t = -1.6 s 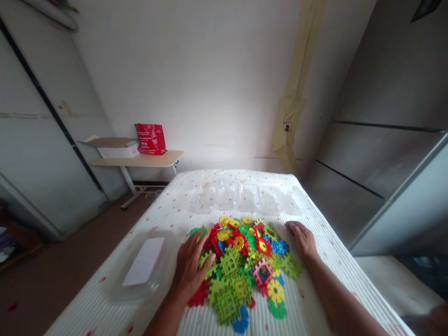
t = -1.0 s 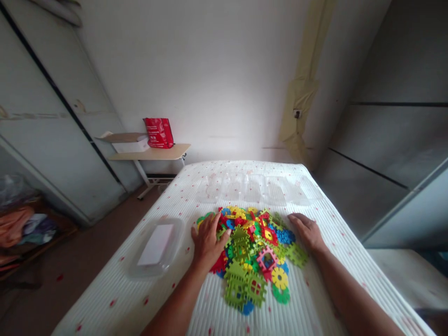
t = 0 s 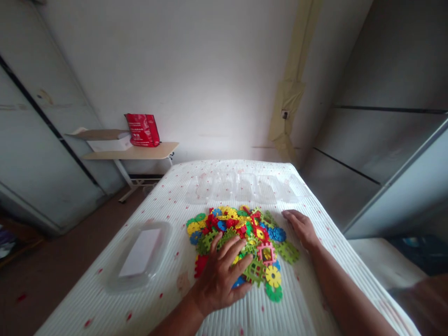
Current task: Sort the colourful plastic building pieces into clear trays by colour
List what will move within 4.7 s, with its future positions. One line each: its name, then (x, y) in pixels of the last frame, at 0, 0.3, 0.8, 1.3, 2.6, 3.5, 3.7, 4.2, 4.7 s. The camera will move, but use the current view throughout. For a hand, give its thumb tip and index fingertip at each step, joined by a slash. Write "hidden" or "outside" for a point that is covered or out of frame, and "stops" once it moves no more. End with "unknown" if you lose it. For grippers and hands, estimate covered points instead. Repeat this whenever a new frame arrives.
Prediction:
light green square piece with holes: (288, 252) (288, 252) (291, 245) (286, 235) (290, 239) (252, 273) (254, 275) (298, 188) hidden
left hand: (246, 283)/(250, 257) (218, 254)/(223, 242) (207, 239)/(211, 235) (201, 237)/(205, 233) (196, 225)/(197, 224) stops
right hand: (287, 211)/(283, 216) (290, 233)/(294, 235) (288, 252)/(289, 236) (287, 246)/(289, 234) (288, 244)/(287, 228) (250, 279)/(247, 262) (254, 277)/(250, 256) (295, 194)/(298, 182) (282, 190)/(288, 187)

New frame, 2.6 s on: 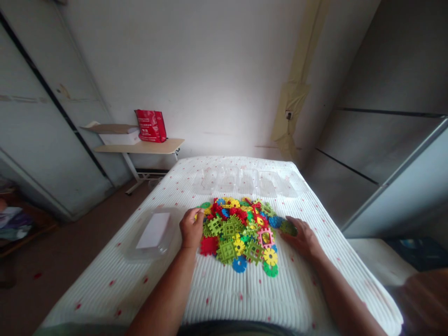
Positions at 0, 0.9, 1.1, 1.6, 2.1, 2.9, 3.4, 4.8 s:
light green square piece with holes: (288, 228) (251, 252) (254, 252) (297, 183) hidden hidden (285, 190) (285, 190)
light green lattice square piece: (225, 251) (225, 251) (225, 251) (225, 251) (225, 251) (225, 251) (224, 253) (228, 234)
right hand: (285, 232)/(285, 218) (250, 258)/(248, 243) (254, 254)/(251, 237) (294, 188)/(297, 178) (283, 185)/(288, 182) (276, 198)/(274, 198) (229, 258)/(219, 248) (233, 241)/(227, 228)

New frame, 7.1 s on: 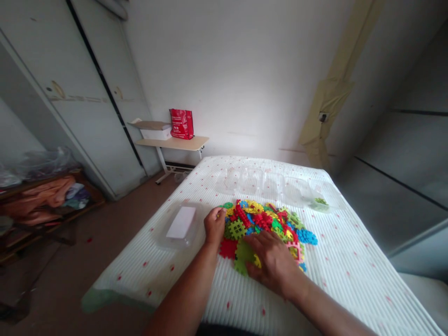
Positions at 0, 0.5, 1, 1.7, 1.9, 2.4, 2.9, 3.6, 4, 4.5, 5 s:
solid light green square piece: (245, 251) (241, 259) (291, 209) hidden hidden hidden hidden hidden hidden hidden hidden
solid light green square piece: (241, 266) (239, 265) (292, 210) hidden hidden hidden hidden hidden hidden hidden hidden
light green square piece with holes: hidden hidden hidden (294, 218) (294, 218) (296, 221) (301, 220) (236, 226) (234, 227) (238, 226) (235, 230)
right hand: (251, 262)/(243, 241) (245, 276)/(238, 255) (292, 218)/(290, 204) (320, 196)/(325, 192) (314, 206)/(312, 205) (293, 225)/(291, 215) (302, 226)/(300, 211) (234, 234)/(238, 220) (234, 238)/(238, 223) (245, 238)/(242, 221) (246, 244)/(235, 226)

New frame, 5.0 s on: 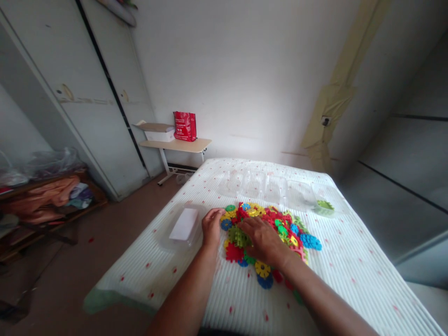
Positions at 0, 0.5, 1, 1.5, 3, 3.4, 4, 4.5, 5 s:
light green square piece with holes: (239, 233) (243, 230) (333, 195) (324, 189) hidden hidden hidden hidden hidden
light green four-hole square piece: (237, 236) (241, 232) (332, 195) (324, 189) hidden hidden hidden hidden hidden
solid light green square piece: hidden (236, 234) (236, 234) (236, 234) (236, 236) (239, 240) (299, 218) (313, 234) (329, 252)
right hand: (250, 247)/(239, 229) (245, 249)/(243, 227) (328, 196)/(338, 194) (320, 190)/(332, 189) (241, 241)/(239, 231) (236, 248)/(238, 234) (295, 220)/(289, 219) (311, 254)/(306, 254) (296, 232)/(282, 228)

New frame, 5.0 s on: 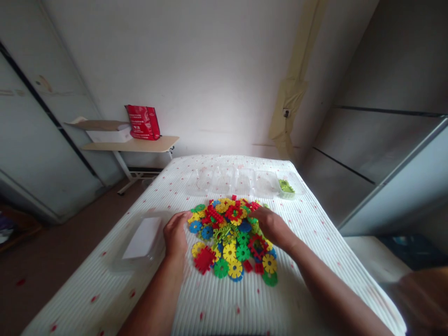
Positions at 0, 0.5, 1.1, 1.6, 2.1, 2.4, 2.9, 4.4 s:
solid light green square piece: (287, 235) (301, 249) (301, 249) (301, 249) (301, 248) (300, 251) (307, 185) hidden
light green square piece with holes: (256, 227) (259, 234) (258, 231) (297, 226) (299, 245) (298, 247) (305, 185) hidden
right hand: (262, 220)/(250, 219) (259, 242)/(256, 228) (259, 241)/(254, 226) (290, 235)/(287, 220) (297, 255)/(295, 234) (301, 259)/(300, 248) (306, 195)/(304, 185) (260, 247)/(249, 229)

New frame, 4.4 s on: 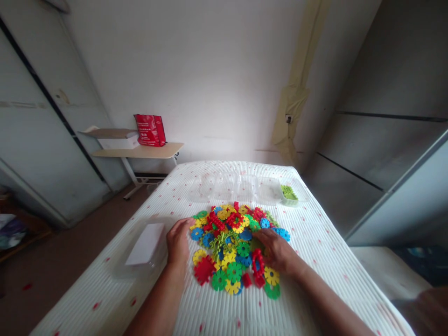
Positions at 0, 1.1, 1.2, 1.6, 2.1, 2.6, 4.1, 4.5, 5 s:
solid light green square piece: (257, 245) (284, 225) (289, 227) (280, 231) (248, 236) (229, 248) (286, 188) hidden hidden
right hand: (262, 256)/(251, 237) (284, 227)/(285, 226) (284, 227)/(284, 227) (277, 237)/(278, 234) (248, 247)/(237, 228) (232, 258)/(222, 241) (291, 190)/(282, 179) (280, 191)/(274, 188) (280, 213)/(275, 212)

